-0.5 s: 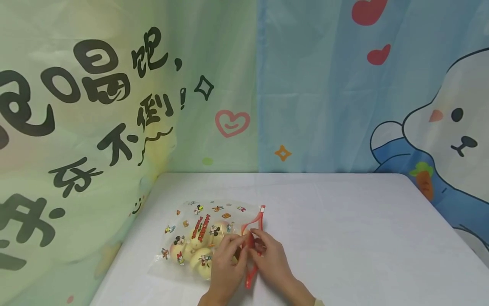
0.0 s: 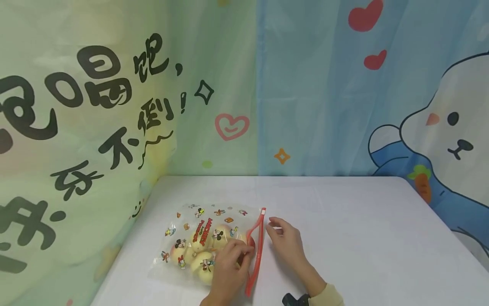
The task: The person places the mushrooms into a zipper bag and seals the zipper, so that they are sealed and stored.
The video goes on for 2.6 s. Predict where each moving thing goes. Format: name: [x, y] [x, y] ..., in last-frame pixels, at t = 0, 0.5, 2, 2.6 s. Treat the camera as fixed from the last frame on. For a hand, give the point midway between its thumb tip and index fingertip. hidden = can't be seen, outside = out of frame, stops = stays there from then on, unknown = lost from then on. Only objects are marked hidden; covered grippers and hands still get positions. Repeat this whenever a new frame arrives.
clear cartoon-printed zipper bag with red seal: [210, 244] [210, 247] [217, 254] [221, 249]
left hand: [258, 248] [259, 250] [261, 201] [256, 195]
right hand: [273, 221] [266, 209] [263, 225] [264, 273]

